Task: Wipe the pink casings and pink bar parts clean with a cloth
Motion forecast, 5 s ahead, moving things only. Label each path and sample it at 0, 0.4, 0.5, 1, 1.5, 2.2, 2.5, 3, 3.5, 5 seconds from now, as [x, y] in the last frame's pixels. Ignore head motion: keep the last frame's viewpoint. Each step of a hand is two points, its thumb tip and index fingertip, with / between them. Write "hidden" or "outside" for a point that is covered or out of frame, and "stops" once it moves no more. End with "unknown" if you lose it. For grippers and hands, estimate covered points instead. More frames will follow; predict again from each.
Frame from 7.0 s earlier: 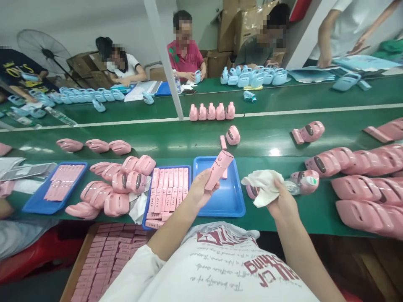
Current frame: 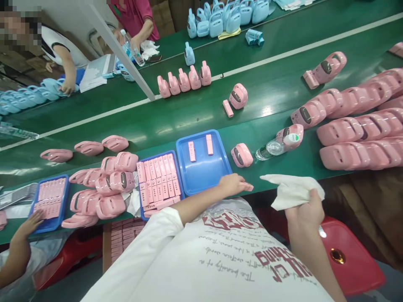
white wiping cloth: [293, 190] [259, 172] [246, 170] [224, 164] [207, 160] [186, 161] [189, 156] [187, 189] [210, 145] [238, 153]
pink casing with handle: [242, 155] [242, 155] [242, 155] [242, 155] [242, 155] [242, 155] [242, 155] [242, 155] [242, 155] [230, 138]
pink bar part: [247, 186] [203, 171] [198, 175] [194, 187] [189, 186] [203, 185] [203, 181] [184, 158] [193, 173] [189, 151]
left hand: [245, 185]/[245, 184] [203, 176]/[210, 172] [197, 180]/[209, 175] [190, 182]/[209, 177] [176, 179]/[206, 178] [205, 178]/[209, 193] [200, 171]/[213, 183] [180, 157]/[207, 167] [175, 164]/[203, 161] [191, 154]/[189, 151]
right hand: [309, 186]/[305, 183] [273, 165]/[268, 161] [259, 160]/[252, 156] [234, 161]/[224, 156] [216, 158]/[201, 156] [191, 152]/[202, 168] [199, 137]/[198, 155] [193, 204]/[191, 202] [215, 169]/[202, 161] [233, 141]/[236, 141]

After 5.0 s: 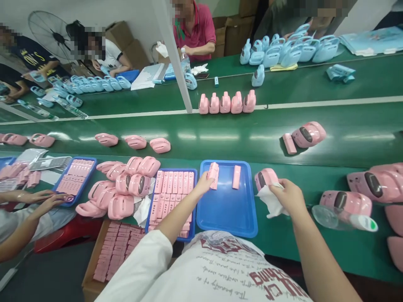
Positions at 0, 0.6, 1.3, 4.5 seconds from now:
white wiping cloth: [272, 200] [227, 149] [240, 159] [392, 216]
pink casing with handle: [266, 179] [225, 135] [233, 138] [233, 138]
pink casing with handle: [160, 145] [160, 145] [168, 143] [201, 219]
pink bar part: [213, 175] [215, 140] stops
clear plastic bottle with white cap: [337, 219] hidden hidden [315, 207]
left hand: [215, 179]/[213, 174] [203, 141]/[199, 140] [170, 142]/[170, 143] [188, 212]/[202, 206]
right hand: [269, 185]/[272, 185] [229, 139]/[229, 139] [242, 152]/[242, 151] [375, 201]/[386, 194]

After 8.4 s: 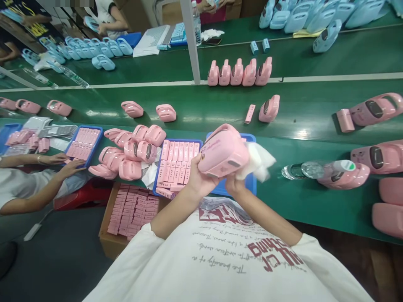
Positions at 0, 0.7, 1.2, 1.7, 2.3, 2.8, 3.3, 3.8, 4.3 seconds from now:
white wiping cloth: [257, 160] [248, 166] [260, 157] [251, 154] [240, 151] [254, 157] [252, 157] [253, 161] [258, 152]
pink casing with handle: [224, 152] [224, 160] [222, 162] [217, 159] [231, 164] [226, 157] [228, 155] [226, 155] [247, 157]
left hand: [202, 152]/[219, 150] [210, 148]/[227, 152] [213, 172]/[204, 144] [214, 174]/[192, 145] [206, 154]/[222, 149] [208, 152]/[225, 152] [212, 153]/[223, 154] [215, 152]/[224, 160] [227, 158]/[221, 151]
right hand: [229, 169]/[223, 156] [219, 183]/[226, 173] [248, 174]/[236, 160] unknown

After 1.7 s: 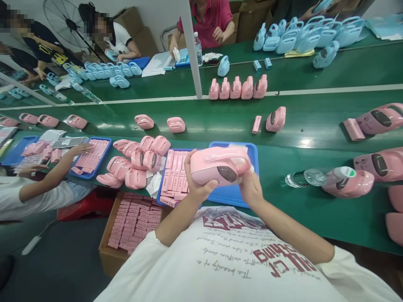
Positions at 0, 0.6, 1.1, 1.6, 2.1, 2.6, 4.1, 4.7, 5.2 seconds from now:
white wiping cloth: [251, 161] [240, 159] [255, 165] [253, 164] [255, 169] [260, 160] [226, 128] [236, 127] [229, 136]
pink casing with handle: [220, 166] [233, 171] [228, 165] [230, 163] [228, 163] [249, 165] [217, 121] [224, 119] [224, 119]
pink casing with handle: [176, 124] [176, 124] [176, 124] [176, 124] [176, 124] [176, 124] [182, 113] [189, 117] [211, 132]
left hand: [217, 180]/[196, 154] [209, 162]/[224, 157] [211, 161]/[228, 161] [215, 161]/[225, 162] [218, 160]/[227, 169] [230, 167]/[224, 160] [197, 123]/[196, 115] [189, 126]/[188, 124] [214, 144]/[205, 137]

